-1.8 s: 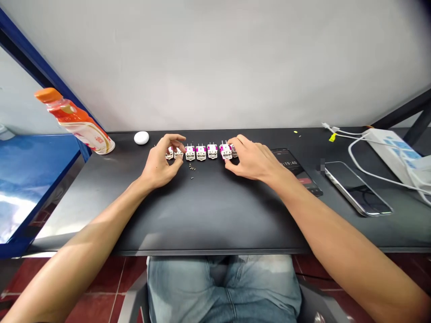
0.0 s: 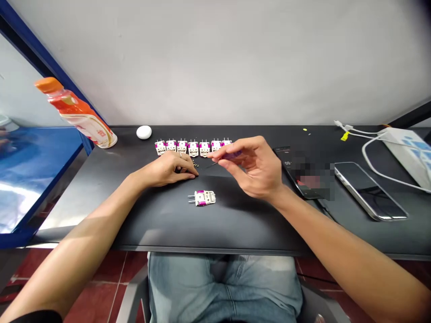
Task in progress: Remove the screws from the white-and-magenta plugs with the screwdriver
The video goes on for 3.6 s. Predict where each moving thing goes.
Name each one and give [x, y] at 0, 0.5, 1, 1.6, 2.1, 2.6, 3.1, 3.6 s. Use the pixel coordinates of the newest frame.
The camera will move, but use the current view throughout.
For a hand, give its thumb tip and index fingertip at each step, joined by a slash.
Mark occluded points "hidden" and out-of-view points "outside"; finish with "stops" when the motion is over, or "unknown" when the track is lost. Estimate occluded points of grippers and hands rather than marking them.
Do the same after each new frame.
small purple-handled screwdriver: [226, 157] [224, 166] [223, 165] [229, 165] [226, 165] [225, 166] [215, 173] [211, 180]
left hand: [195, 176]/[197, 180] [197, 177]/[199, 180] [201, 179]/[205, 178] [208, 185]/[208, 185] [205, 185]/[206, 186] [207, 188]/[205, 189] [209, 194]/[200, 195] [205, 195]/[200, 195]
right hand: [220, 164]/[224, 153] [221, 166]/[225, 158] [221, 166]/[226, 158] [223, 171]/[230, 158] [221, 173]/[223, 160] [220, 174]/[218, 162] [215, 181]/[203, 153] [211, 187]/[194, 168]

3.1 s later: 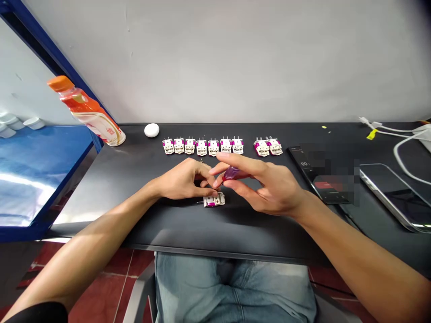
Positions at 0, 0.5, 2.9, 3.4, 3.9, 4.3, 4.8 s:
white-and-magenta plug: [214, 200] [214, 200] [214, 200] [214, 200] [214, 200] [217, 184] [218, 183]
small purple-handled screwdriver: [228, 175] [223, 182] [227, 165] stops
right hand: [227, 183]/[217, 154] [221, 188]/[206, 169] [226, 172]/[216, 152] [227, 168]/[220, 148] stops

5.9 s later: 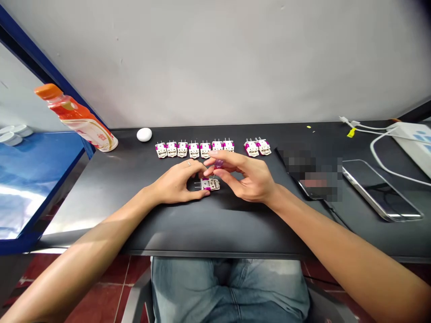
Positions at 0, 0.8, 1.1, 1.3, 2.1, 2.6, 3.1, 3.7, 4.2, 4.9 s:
small purple-handled screwdriver: [218, 166] [218, 166] [221, 167] [219, 164] [218, 164] [221, 166] [216, 165] [224, 157] [224, 161] [227, 158]
left hand: [209, 193]/[205, 180] [210, 194]/[206, 182] [210, 194]/[205, 183] [210, 193]/[206, 182] [210, 194]/[205, 183] [210, 194]/[205, 183] [210, 193]/[205, 183] [193, 158]/[188, 161] [188, 165]/[190, 161] [203, 172]/[203, 173]
right hand: [216, 175]/[211, 152] [216, 174]/[211, 152] [217, 173]/[213, 152] [218, 172]/[213, 151] [220, 169]/[209, 149] [217, 170]/[211, 149] [216, 168]/[202, 156] [219, 160]/[222, 153] [213, 162]/[216, 158] [221, 162]/[224, 149]

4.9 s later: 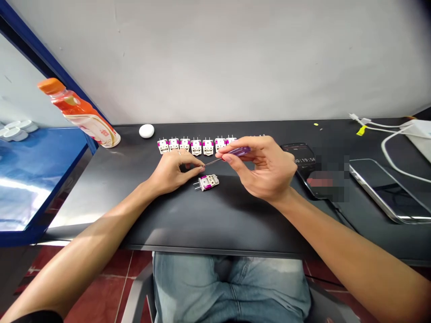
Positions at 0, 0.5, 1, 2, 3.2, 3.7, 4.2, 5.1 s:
small purple-handled screwdriver: [230, 154] [234, 159] [244, 152] [234, 159] [223, 169] stops
left hand: [205, 168]/[204, 170] [215, 176]/[216, 174] [214, 168]/[213, 179] [219, 184]/[220, 186] [210, 189]/[212, 182] [209, 189]/[211, 178] [208, 189]/[208, 178] [209, 189]/[206, 179]
right hand: [223, 158]/[226, 145] [229, 166]/[237, 146] [239, 157]/[259, 132] [227, 167]/[236, 142] [217, 172]/[211, 154] [216, 173]/[211, 157] [217, 174]/[209, 162] [213, 174]/[207, 157]

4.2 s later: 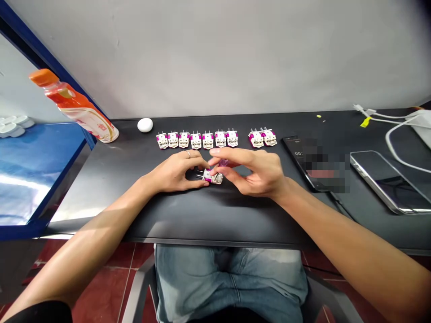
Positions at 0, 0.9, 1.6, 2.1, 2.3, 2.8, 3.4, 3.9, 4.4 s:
right hand: [217, 166]/[209, 154] [212, 166]/[207, 148] [216, 167]/[208, 158] [217, 163]/[206, 147] [217, 162]/[206, 155] [214, 168]/[202, 166] [220, 163]/[236, 166] [233, 162]/[235, 167] [214, 170]/[226, 170]

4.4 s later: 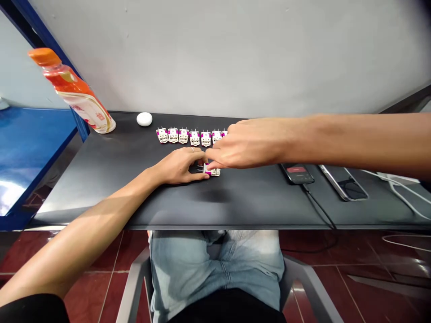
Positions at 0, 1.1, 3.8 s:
left hand: [209, 176]/[204, 168] [208, 170]/[216, 164] [214, 171]/[219, 167]
right hand: [216, 163]/[226, 163] [218, 158]/[226, 160] [225, 157]/[203, 163]

